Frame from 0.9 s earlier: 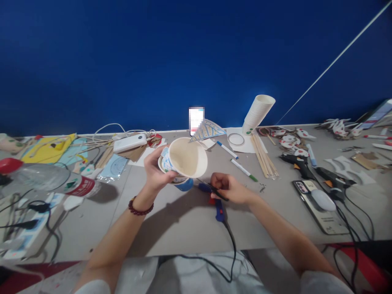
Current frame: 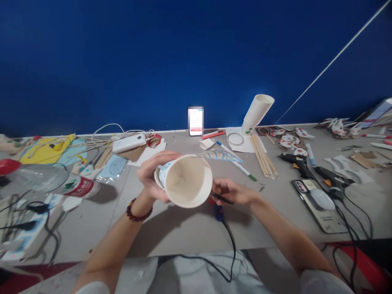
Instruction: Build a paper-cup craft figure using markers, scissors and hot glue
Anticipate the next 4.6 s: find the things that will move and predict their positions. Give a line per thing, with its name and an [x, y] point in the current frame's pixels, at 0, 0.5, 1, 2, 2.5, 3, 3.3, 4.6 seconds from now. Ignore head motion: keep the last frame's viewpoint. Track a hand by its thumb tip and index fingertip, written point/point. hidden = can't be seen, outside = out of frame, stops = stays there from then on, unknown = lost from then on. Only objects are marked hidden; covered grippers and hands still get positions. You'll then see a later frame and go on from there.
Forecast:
blue patterned paper-cup figure: [185, 180] [186, 181] [185, 170] [185, 152] [184, 152] [183, 152] [183, 153] [187, 162]
black-handled scissors: [217, 197] [219, 197] [214, 192] [213, 174] stops
left hand: [182, 182]/[182, 160] [182, 179]/[183, 159] [179, 191]/[178, 154] [192, 165]/[176, 139] [190, 166]/[175, 139] [189, 165]/[172, 140] [189, 166]/[171, 141] [191, 172]/[174, 144]
right hand: [216, 200]/[217, 195] [221, 199]/[217, 198] [212, 195]/[217, 190] [214, 174]/[214, 172] [213, 176]/[213, 174] [211, 178]/[213, 179] [207, 182]/[213, 181] [211, 178]/[210, 176]

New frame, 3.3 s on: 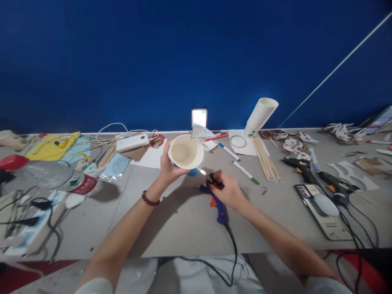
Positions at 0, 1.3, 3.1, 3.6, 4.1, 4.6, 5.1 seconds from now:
blue patterned paper-cup figure: [186, 154] [190, 163] hidden [190, 162] [191, 162] [191, 160] [189, 158]
right hand: [209, 184]/[215, 183] [213, 180]/[212, 178] [214, 180]/[209, 174] [213, 181]/[209, 174] [213, 182]/[209, 176] [211, 184]/[209, 180] [212, 186]/[213, 184]

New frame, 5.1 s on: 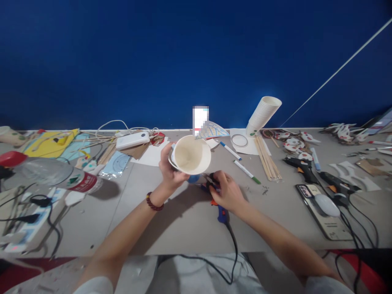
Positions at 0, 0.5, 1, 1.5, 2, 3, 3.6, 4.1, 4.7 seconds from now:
blue patterned paper-cup figure: [190, 156] [195, 161] [194, 161] [191, 160] [193, 161] [200, 166] [194, 164] [183, 157] [188, 159]
black-handled scissors: [209, 180] [213, 180] [214, 180] [212, 181] [213, 181] [217, 185] [209, 179] [207, 181] [209, 185]
left hand: [189, 174]/[172, 145] [194, 180]/[182, 145] [192, 180]/[179, 146] [192, 181]/[176, 147] [191, 183]/[178, 146] [200, 188]/[190, 150] [199, 152]/[195, 151] [186, 147]/[183, 140] [180, 179]/[184, 142]
right hand: [213, 185]/[214, 183] [214, 184]/[214, 180] [215, 182]/[214, 179] [213, 184]/[214, 181] [213, 184]/[213, 181] [214, 184]/[214, 185] [204, 185]/[214, 184] [204, 190]/[213, 187] [210, 187]/[212, 185]

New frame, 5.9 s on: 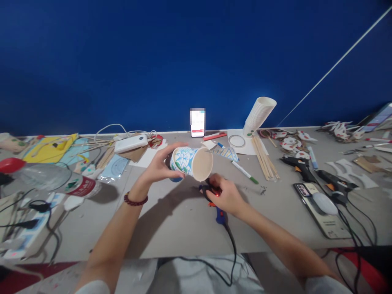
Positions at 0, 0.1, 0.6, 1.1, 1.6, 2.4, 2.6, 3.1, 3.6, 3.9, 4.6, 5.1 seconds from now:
blue patterned paper-cup figure: [189, 163] [191, 165] [194, 163] [194, 163] [175, 149] [169, 152] [167, 156] [167, 160] stops
black-handled scissors: [209, 187] [209, 188] [207, 182] [208, 183] [211, 183] [214, 168] stops
left hand: [185, 179]/[187, 145] [187, 181]/[189, 146] [189, 158]/[191, 143] [192, 156]/[190, 152] [169, 139]/[174, 140] [161, 146]/[174, 148] [159, 153]/[171, 152] [160, 157]/[172, 154] stops
right hand: [205, 190]/[211, 187] [206, 191]/[211, 187] [201, 189]/[211, 186] [201, 188]/[211, 185] [203, 187]/[213, 184] [217, 174]/[220, 171] [216, 174]/[220, 172] [256, 149]/[255, 150] unknown

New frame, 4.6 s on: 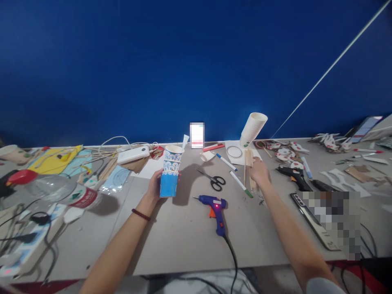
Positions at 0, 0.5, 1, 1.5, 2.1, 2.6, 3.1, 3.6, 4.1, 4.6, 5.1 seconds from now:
blue patterned paper-cup figure: [170, 171] [170, 171] [170, 171] [170, 172] [170, 172] [168, 173] [169, 174] [171, 174] [177, 174] [179, 176] [175, 174]
wooden chopstick: hidden hidden hidden [254, 168] [265, 159] [222, 166] [215, 173] [214, 176] [214, 180] [211, 171] [197, 163]
left hand: [164, 169]/[174, 167] [164, 169]/[174, 167] [164, 169]/[174, 167] [163, 168]/[174, 166] [163, 167]/[174, 166] [161, 169]/[173, 168] [162, 171]/[174, 170] [166, 172]/[173, 166] [175, 180]/[176, 170] [178, 177]/[176, 168] [168, 170]/[176, 166]
right hand: [249, 166]/[253, 159] [255, 160]/[254, 163] [261, 163]/[262, 153] [251, 172]/[253, 174] [260, 159]/[261, 162] [205, 169]/[205, 169] [196, 176]/[192, 175] [194, 177]/[192, 178] [190, 180]/[189, 182] [191, 174]/[192, 175] [194, 175]/[192, 169]

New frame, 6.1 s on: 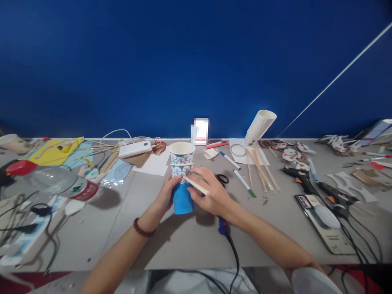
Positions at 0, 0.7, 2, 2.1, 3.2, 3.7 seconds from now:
blue patterned paper-cup figure: [182, 178] [161, 159] [163, 164] [165, 168] [273, 156] hidden
wooden chopstick: [196, 185] [193, 158] [190, 190] [190, 197] [286, 185] hidden
left hand: [181, 174]/[186, 169] [168, 161]/[151, 151] [158, 161]/[159, 155] [162, 164]/[162, 157] [170, 164]/[172, 162] [166, 163]/[166, 163]
right hand: [191, 188]/[184, 177] [209, 161]/[209, 154] [207, 169]/[203, 166] [205, 170]/[203, 167] [298, 161]/[297, 165] unknown

